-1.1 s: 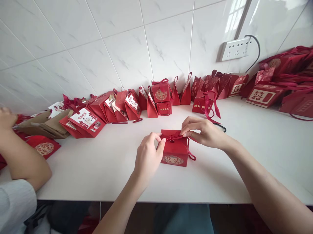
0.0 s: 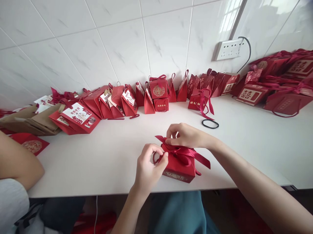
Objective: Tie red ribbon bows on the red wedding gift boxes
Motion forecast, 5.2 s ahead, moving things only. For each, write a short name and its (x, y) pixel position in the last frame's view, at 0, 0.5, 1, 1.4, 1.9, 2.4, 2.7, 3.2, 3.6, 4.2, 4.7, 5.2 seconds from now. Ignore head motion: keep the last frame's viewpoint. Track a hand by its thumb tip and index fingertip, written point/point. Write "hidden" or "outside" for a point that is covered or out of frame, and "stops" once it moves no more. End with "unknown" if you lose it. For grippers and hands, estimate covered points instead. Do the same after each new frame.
red gift box with round gold emblem and ribbon bow: (178, 162) (183, 175) (184, 174) (186, 175) (182, 175) (183, 175) (183, 175) (182, 181) (185, 181) (185, 177) stops
left hand: (164, 153)/(161, 158) (166, 171)/(173, 170) (167, 172)/(177, 168) (167, 172)/(181, 162) (168, 165)/(165, 176) (167, 164)/(159, 178) (166, 165)/(159, 178) (168, 166)/(160, 171) (167, 168)/(167, 171) (167, 168)/(182, 165) (169, 167)/(155, 184) (167, 168)/(155, 182)
right hand: (167, 142)/(169, 143) (191, 143)/(191, 150) (195, 146)/(200, 152) (183, 137)/(184, 130) (188, 169)/(191, 174) (194, 161)/(198, 173) (198, 161)/(201, 174) (170, 164)/(172, 164) (175, 153)/(172, 159) (188, 157)/(191, 153) (194, 166)/(202, 180) (199, 161)/(210, 179)

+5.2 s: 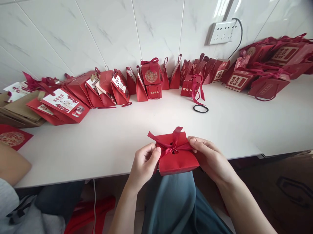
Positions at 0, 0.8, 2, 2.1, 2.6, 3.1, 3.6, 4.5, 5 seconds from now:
red gift box with round gold emblem and ribbon bow: (177, 153) (176, 158) (177, 156) (176, 156) (177, 155) (178, 155) (178, 155) (167, 145) (171, 145)
left hand: (160, 147)/(149, 160) (164, 148)/(154, 162) (162, 152)/(170, 137) (161, 151)/(169, 135) (152, 146)/(148, 163) (161, 149)/(153, 162) (159, 149)/(154, 161) (142, 142)/(135, 134) (162, 153)/(162, 139)
right hand: (189, 138)/(198, 153) (167, 138)/(170, 142) (183, 147)/(187, 141) (186, 166)/(187, 145) (188, 150)/(189, 154) (189, 140)/(193, 150) (192, 140)/(198, 153) (215, 139)/(199, 159) (195, 141)/(194, 140)

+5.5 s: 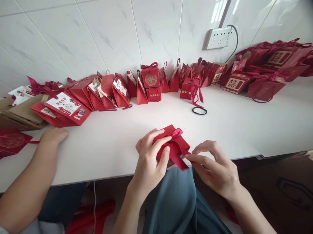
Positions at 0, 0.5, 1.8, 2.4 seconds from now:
red gift box with round gold emblem and ribbon bow: (171, 146) (172, 146) (168, 146) (181, 146)
left hand: (165, 148)/(171, 139) (159, 146)/(164, 144) (145, 156)/(147, 149) (182, 166)/(184, 171)
right hand: (195, 155)/(186, 158) (194, 160)/(186, 162) (175, 159)/(171, 122) (183, 156)/(202, 128)

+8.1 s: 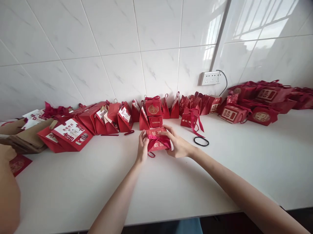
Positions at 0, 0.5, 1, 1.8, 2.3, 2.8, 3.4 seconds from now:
red gift box with gold characters and ribbon bow: (158, 140) (164, 144) stops
left hand: (147, 137)/(145, 131) (160, 143)/(153, 134) (158, 144)/(152, 139) (155, 144)/(152, 150) (154, 143)/(153, 149) stops
right hand: (169, 150)/(159, 135) (172, 137)/(182, 146) (170, 145)/(176, 149) (171, 142)/(177, 149) (171, 139)/(175, 144) (172, 137)/(176, 142) (169, 154)/(170, 130)

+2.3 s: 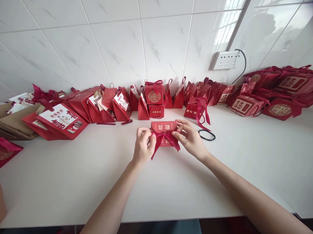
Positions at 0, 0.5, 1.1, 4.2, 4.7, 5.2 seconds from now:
left hand: (153, 135)/(152, 141) (154, 134)/(153, 140) (154, 136)/(153, 140) (170, 149)/(167, 152) (102, 147)/(99, 138) unknown
right hand: (173, 131)/(178, 137) (174, 128)/(178, 135) (169, 146)/(172, 120) unknown

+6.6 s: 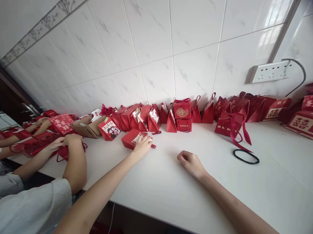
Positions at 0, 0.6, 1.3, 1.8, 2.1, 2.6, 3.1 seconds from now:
red gift box with wedding couple card and window: (136, 139) (179, 145) (187, 167) (188, 166) (187, 166) (188, 167) (190, 167)
left hand: (148, 146)/(153, 147) (161, 120)/(163, 126) (172, 137)/(174, 136) (184, 154)/(193, 156) (184, 152)/(194, 150) (186, 153)/(194, 150) (187, 154)/(196, 151)
right hand: (180, 157)/(179, 161) (205, 140)/(196, 140) (194, 152)/(192, 151) (198, 158)/(195, 150) (198, 158)/(193, 152) (197, 158)/(194, 154) (198, 156)/(196, 152)

